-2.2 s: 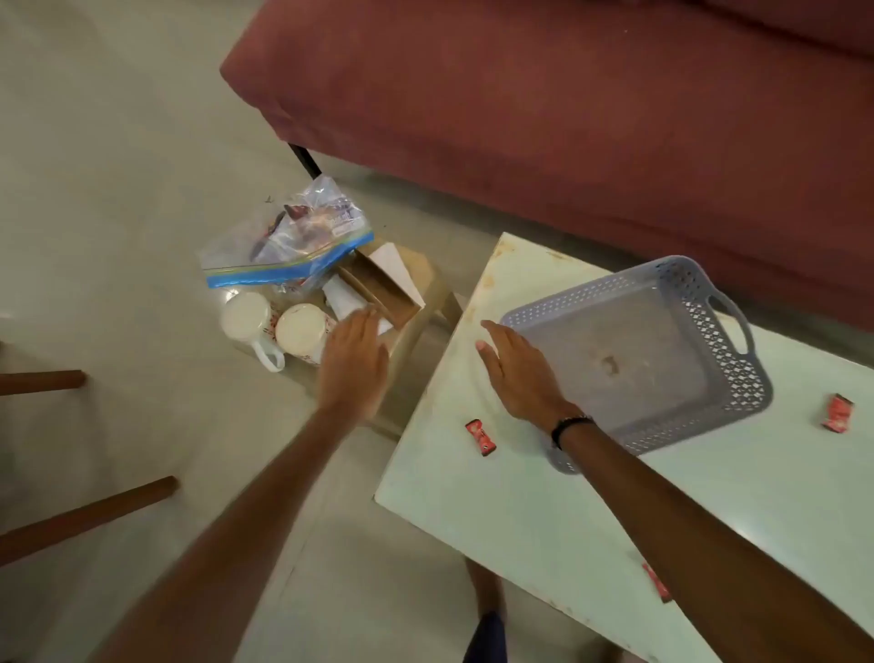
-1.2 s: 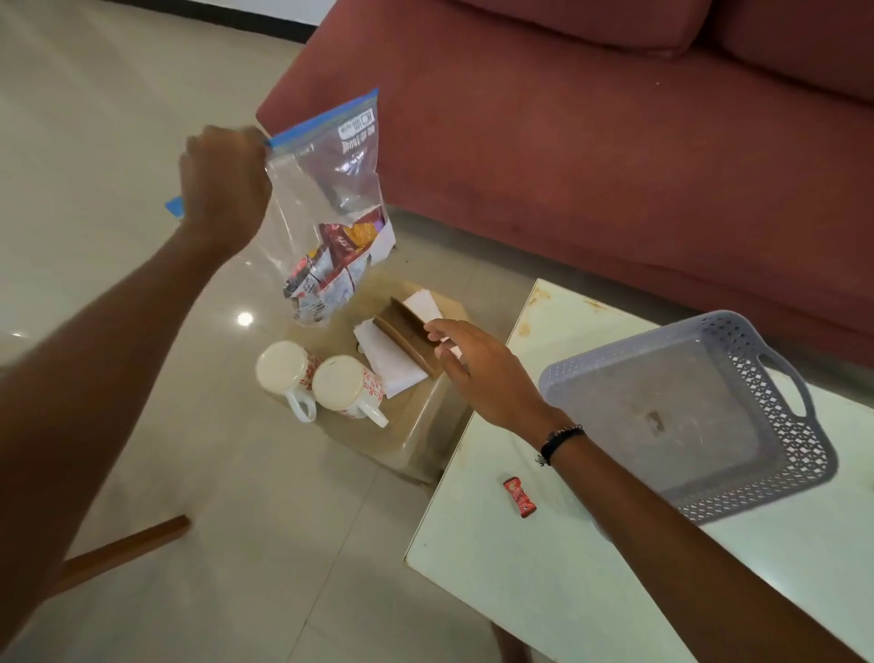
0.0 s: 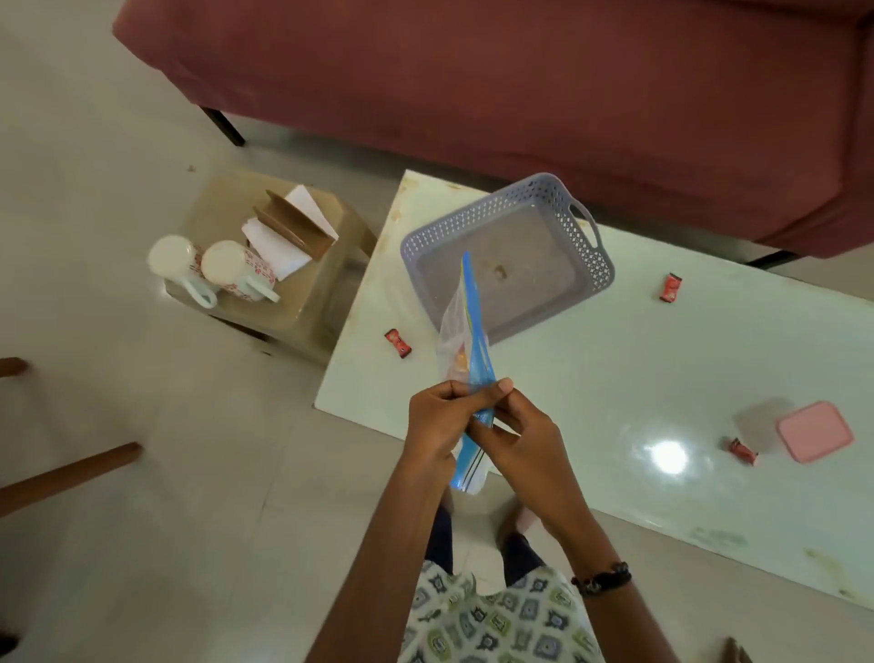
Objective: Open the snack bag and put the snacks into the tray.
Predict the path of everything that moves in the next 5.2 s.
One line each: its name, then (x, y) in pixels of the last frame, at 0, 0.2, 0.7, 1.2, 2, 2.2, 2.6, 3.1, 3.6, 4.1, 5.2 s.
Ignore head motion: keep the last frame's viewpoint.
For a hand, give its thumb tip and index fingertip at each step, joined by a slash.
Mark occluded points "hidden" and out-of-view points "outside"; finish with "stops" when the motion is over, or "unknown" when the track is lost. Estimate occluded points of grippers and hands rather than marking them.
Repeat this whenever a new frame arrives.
clear zip bag with blue seal: (466, 362) (486, 373) (532, 399) (596, 449) (573, 447) (577, 451) (589, 442) (593, 450) (584, 425) (577, 438) (570, 446)
left hand: (510, 384)/(494, 396) (532, 401)/(518, 408) (568, 438)/(545, 452) (566, 486)/(574, 519) (561, 498)/(585, 519) (559, 498)/(583, 529) (575, 510)/(581, 555) (567, 498)/(582, 537) (568, 481)/(567, 519) (560, 452)/(549, 484) (522, 430)/(514, 450)
right hand: (467, 416)/(473, 385) (505, 430)/(492, 419) (553, 482)/(543, 475) (575, 521)/(580, 537) (575, 506)/(572, 533) (578, 505)/(561, 524) (580, 512)/(588, 536) (571, 497)/(589, 536) (590, 487)/(606, 529) (557, 456)/(577, 480) (570, 397)/(577, 401)

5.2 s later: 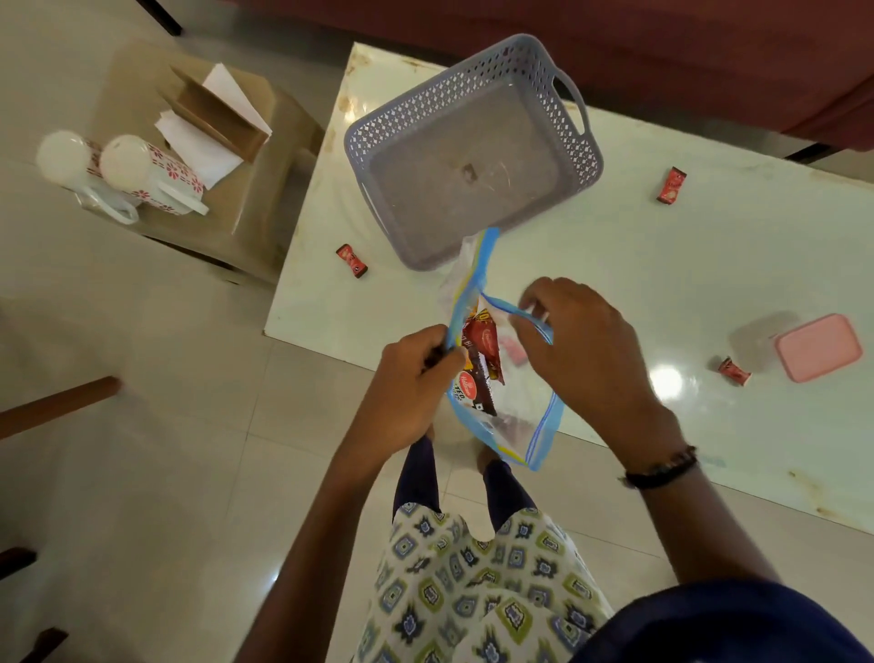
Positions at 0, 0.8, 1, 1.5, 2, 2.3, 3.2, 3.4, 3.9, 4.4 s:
clear zip bag with blue seal: (500, 362) (495, 329) (484, 331) (479, 300) (478, 250) (482, 237) (489, 233) (487, 242) (492, 263) (494, 301)
salted peanuts packet: (474, 387) (452, 366) (455, 364) (471, 349) (565, 67) (538, 66) (527, 94) (525, 83) stops
red and yellow bhujia packet: (483, 342) (471, 322) (471, 322) (463, 304) (452, 281) (455, 264) (472, 261) (472, 269) (488, 315) (480, 313)
red and yellow bhujia packet: hidden (448, 302) (445, 303) (436, 286) (419, 249) (421, 241) (438, 239) (437, 244) (447, 267) (458, 270)
left hand: (460, 348)/(448, 371) (428, 331)/(429, 350) (426, 331)/(427, 350) (420, 303)/(417, 323) (412, 250)/(399, 279) (428, 242)/(423, 268) (443, 249)/(442, 270) (440, 257)/(439, 277) (447, 285)/(443, 308) (448, 298)/(443, 325)
right hand: (519, 308)/(528, 313) (471, 356)/(474, 349) (461, 354)/(467, 349) (471, 325)/(471, 326) outside (573, 30)/(582, 27) (556, 67)/(562, 55) (553, 47)/(560, 24) (492, 288)/(499, 283) (493, 296)/(492, 300)

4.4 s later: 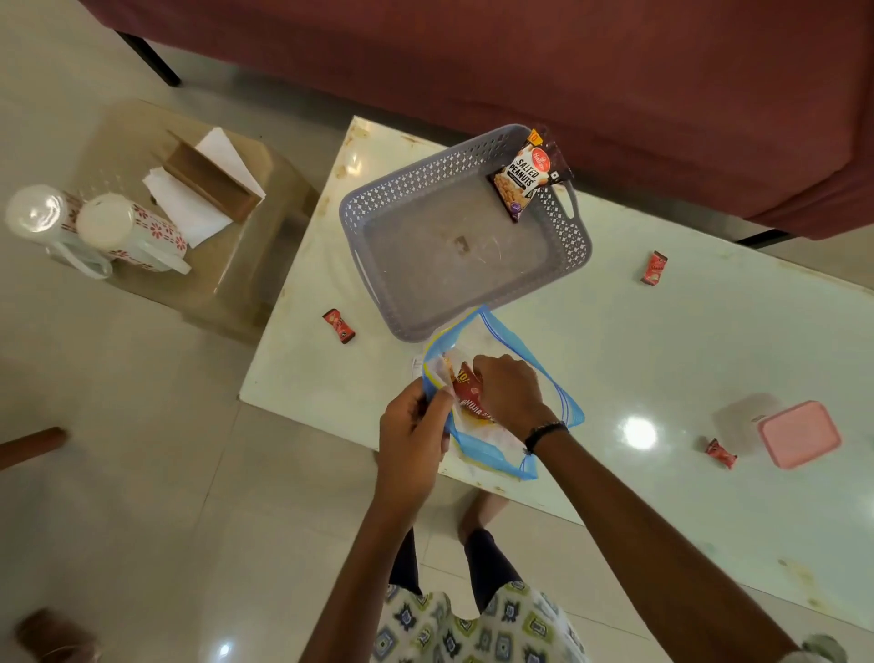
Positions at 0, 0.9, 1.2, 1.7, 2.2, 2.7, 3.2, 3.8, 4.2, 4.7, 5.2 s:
clear zip bag with blue seal: (494, 396) (504, 357) (504, 350) (504, 345) (491, 361) (479, 388) (464, 403) (454, 417) (447, 411) (425, 371) (455, 339)
red and yellow bhujia packet: (472, 392) (583, 209) (552, 233) stops
red and yellow bhujia packet: (456, 367) (472, 371) (471, 367) (472, 362) (465, 365) (449, 370) (441, 377) (440, 379) (430, 370) (450, 373) (534, 179)
left hand: (445, 390)/(440, 420) (451, 354)/(451, 381) (451, 348)/(451, 375) (453, 342)/(452, 365) (440, 365)/(436, 394) (432, 397)/(426, 431) (420, 402)/(418, 431) (411, 406)/(408, 435) (406, 405)/(406, 433) (404, 396)/(405, 424) (409, 350)/(419, 370)
right hand: (487, 376)/(485, 379) (604, 190)/(600, 185) (555, 201)/(557, 197) (581, 220)/(579, 220) (511, 271)/(502, 274) (470, 392)/(474, 380) (452, 388)/(453, 382) (446, 410)/(442, 413) (441, 400)/(442, 389) (452, 369)/(456, 377) (579, 138)/(582, 150)

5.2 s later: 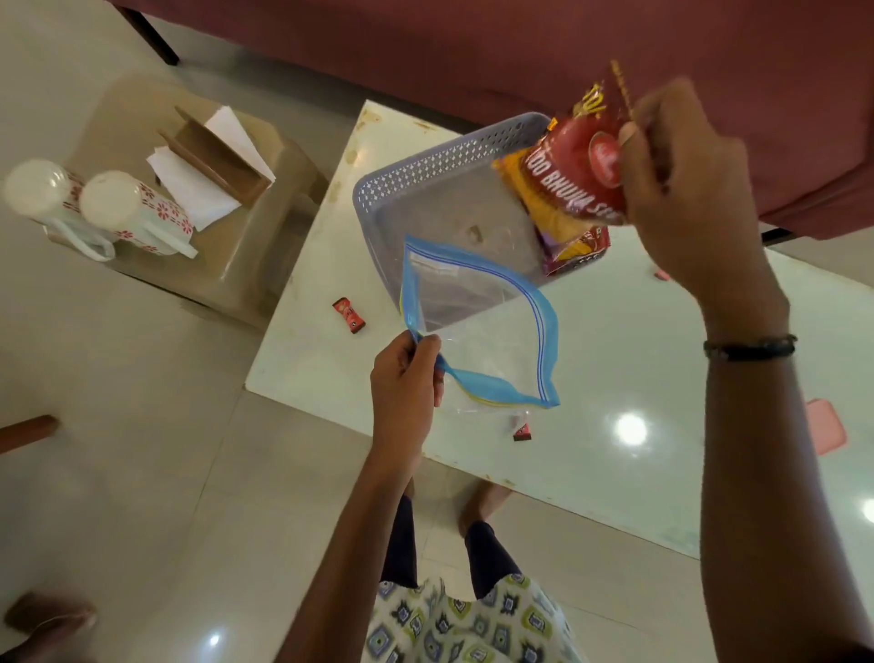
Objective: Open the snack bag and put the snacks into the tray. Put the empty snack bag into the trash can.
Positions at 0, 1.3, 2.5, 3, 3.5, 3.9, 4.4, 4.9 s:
clear zip bag with blue seal: (481, 328) (499, 331) outside (842, 581) outside outside (867, 483) (861, 478)
red and yellow bhujia packet: (574, 164) (533, 221) stops
left hand: (434, 339)/(443, 359) (455, 340)/(461, 362) outside/(680, 457) (733, 553)/(767, 553) outside outside outside outside
right hand: (631, 120)/(629, 133) (575, 319)/(565, 303) unknown

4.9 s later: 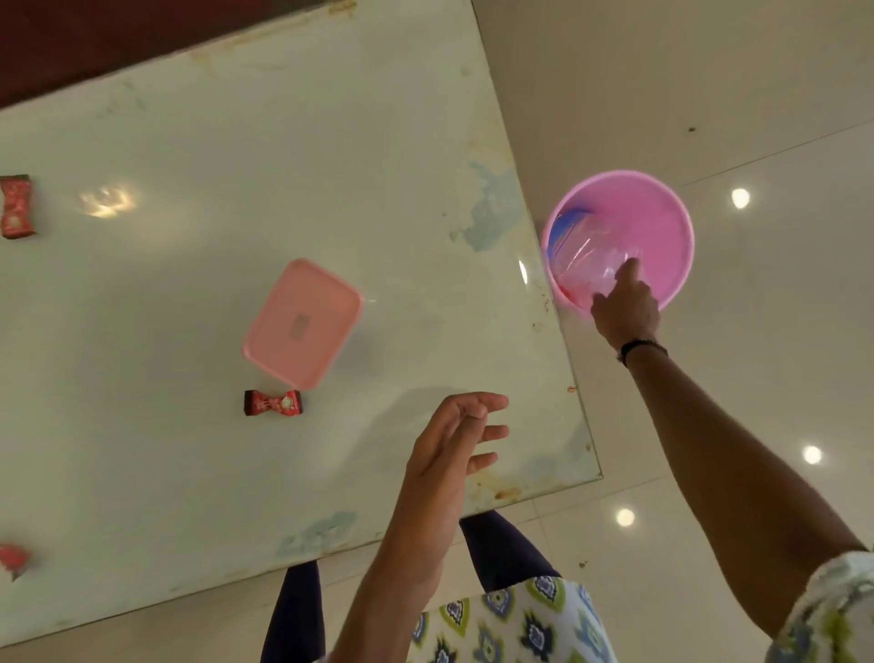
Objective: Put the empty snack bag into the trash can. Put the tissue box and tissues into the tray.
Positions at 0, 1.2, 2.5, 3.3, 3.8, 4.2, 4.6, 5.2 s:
left hand: (479, 409)/(510, 407) outside outside outside outside outside outside outside
right hand: (601, 297)/(627, 264) (48, 439)/(24, 424) outside outside outside outside outside outside

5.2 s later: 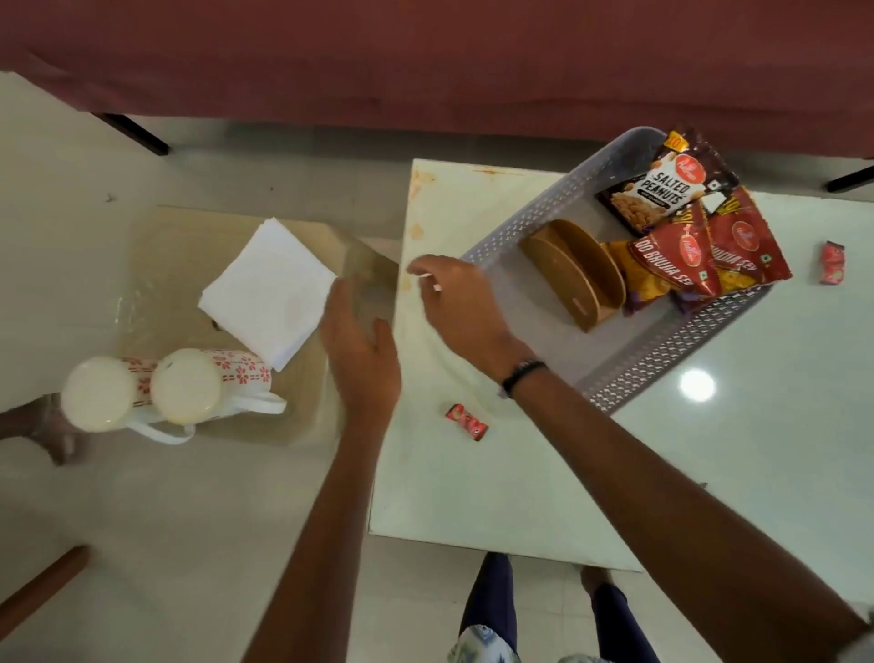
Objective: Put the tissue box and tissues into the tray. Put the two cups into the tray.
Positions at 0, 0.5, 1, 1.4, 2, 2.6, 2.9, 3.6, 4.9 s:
stack of white tissues: (269, 293) (269, 293) (328, 264) (497, 300) (606, 324) (577, 253) (576, 251) (591, 257) (574, 286)
left hand: (374, 319)/(344, 282) (343, 328)/(304, 295) (330, 310)/(279, 287) (487, 267)/(471, 265) (602, 335)/(571, 292) (606, 283)/(565, 236) (591, 285)/(577, 262) (600, 288)/(594, 278) (165, 437)/(155, 437)
right hand: (429, 278)/(411, 269) (304, 284)/(316, 256) (359, 267)/(368, 265) (530, 300)/(526, 267) (653, 321)/(648, 281) (615, 268)/(612, 258) (609, 275)/(611, 277) (628, 275)/(616, 281) (249, 409)/(247, 398)

